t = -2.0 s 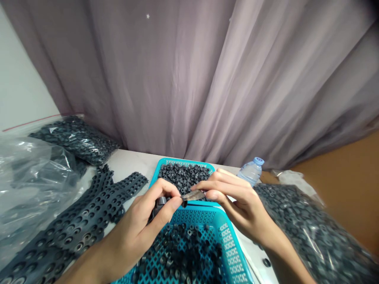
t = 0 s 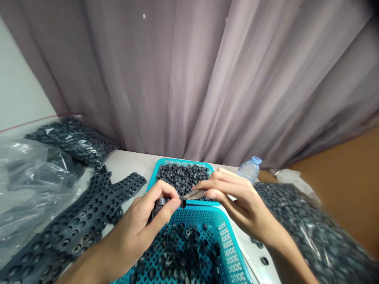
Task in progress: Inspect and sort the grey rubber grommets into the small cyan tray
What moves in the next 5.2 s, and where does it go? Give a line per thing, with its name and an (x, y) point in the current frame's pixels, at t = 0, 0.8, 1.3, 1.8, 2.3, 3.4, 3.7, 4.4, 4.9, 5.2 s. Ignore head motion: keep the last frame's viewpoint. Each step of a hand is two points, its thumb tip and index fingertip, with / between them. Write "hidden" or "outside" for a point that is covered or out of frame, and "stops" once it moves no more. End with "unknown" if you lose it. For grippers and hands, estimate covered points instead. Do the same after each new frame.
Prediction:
pink craft knife: (196, 194) (198, 193) (195, 196) (195, 196) (195, 195) (197, 193) (198, 193) (200, 192) (200, 188) (212, 178)
right hand: (207, 195)/(193, 195) (208, 193)/(195, 194) (205, 197)/(194, 195) (205, 196)/(194, 195) (204, 198)/(194, 197) (205, 195)/(195, 197) (207, 194)/(195, 195) (209, 192)/(198, 193) (183, 202)/(185, 199) (211, 180)/(213, 189)

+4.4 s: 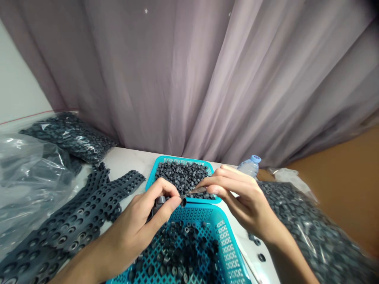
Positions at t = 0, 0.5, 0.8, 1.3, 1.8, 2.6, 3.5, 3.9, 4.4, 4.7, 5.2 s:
pink craft knife: (200, 190) (203, 187) (213, 176) (242, 198) hidden hidden hidden (246, 205) stops
handful of grey grommets: (159, 204) (161, 204) (164, 206) (169, 209) (168, 210) (166, 211) (159, 213) (159, 218) (161, 218) stops
left hand: (178, 194)/(176, 206) (182, 194)/(177, 206) (181, 194)/(175, 209) (187, 202)/(180, 219) (184, 200)/(180, 217) (180, 194)/(186, 205) (177, 187)/(177, 200) (179, 189)/(179, 198) stops
right hand: (210, 191)/(198, 191) (183, 200)/(185, 197) (211, 179)/(213, 187) (241, 202)/(242, 198) unknown

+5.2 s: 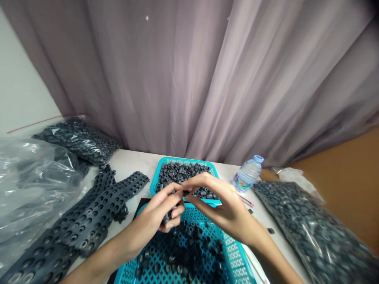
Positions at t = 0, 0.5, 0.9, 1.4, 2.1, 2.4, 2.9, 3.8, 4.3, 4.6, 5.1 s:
handful of grey grommets: (168, 216) (168, 216) (168, 216) (167, 219) (169, 218) (167, 217) (169, 212) (171, 220) (168, 220) stops
grey rubber grommet: (185, 193) (185, 192) (187, 192) (186, 192) (187, 193) (202, 200) hidden hidden hidden hidden hidden
grey rubber grommet: hidden hidden hidden hidden hidden hidden hidden (174, 212) (180, 205) stops
left hand: (184, 188)/(184, 196) (182, 188)/(183, 193) (181, 187)/(184, 192) (184, 188)/(184, 197) (184, 189)/(183, 206) (183, 188)/(183, 208) (181, 186)/(178, 209) (175, 185)/(182, 215) (175, 183)/(178, 212) (175, 187)/(181, 214) (173, 186)/(181, 210)
right hand: (191, 199)/(184, 188) (191, 199)/(185, 187) (193, 199)/(187, 184) (193, 202)/(188, 181) (191, 198)/(185, 191) (205, 203)/(201, 203) (226, 220)/(225, 226) (176, 219)/(174, 211) (184, 213)/(181, 204) (185, 211)/(180, 200) (184, 209)/(182, 199)

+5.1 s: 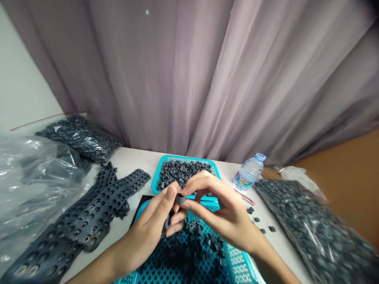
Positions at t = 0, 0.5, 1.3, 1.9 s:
handful of grey grommets: (169, 219) (169, 206) (170, 204) hidden
grey rubber grommet: (181, 200) (182, 195) (185, 191) (185, 188)
left hand: (174, 183)/(182, 207) (187, 200)/(185, 205) (189, 198)/(182, 212) (176, 183)/(174, 197)
right hand: (185, 206)/(183, 196) (188, 200)/(184, 194) (184, 199)/(186, 194) (189, 190)/(187, 191)

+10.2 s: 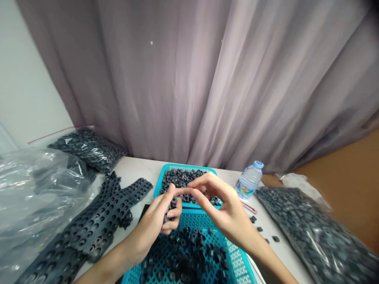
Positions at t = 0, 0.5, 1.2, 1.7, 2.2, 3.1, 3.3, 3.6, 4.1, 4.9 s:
handful of grey grommets: (171, 209) (173, 215) (166, 222) (167, 216) (167, 220) (167, 226) (168, 211) (171, 216) (172, 222) (169, 221)
grey rubber grommet: hidden hidden (184, 197) (184, 196) (183, 194) (187, 203) (195, 227) hidden hidden hidden
grey rubber grommet: hidden hidden hidden hidden hidden hidden hidden hidden (175, 211) (186, 199)
left hand: (176, 184)/(189, 195) (179, 187)/(191, 203) (183, 190)/(183, 205) (178, 187)/(179, 201) (183, 194)/(184, 195) (186, 195)/(190, 204) (181, 187)/(185, 200) (181, 187)/(185, 208) (181, 189)/(184, 212) (183, 191)/(181, 205)
right hand: (193, 190)/(190, 190) (181, 203)/(179, 204) (188, 200)/(185, 195) (188, 199)/(185, 193) (190, 200)/(184, 191) (192, 208)/(190, 204) (196, 229)/(195, 226) (186, 207)/(184, 206) (178, 211)/(180, 210) (190, 201)/(185, 195)

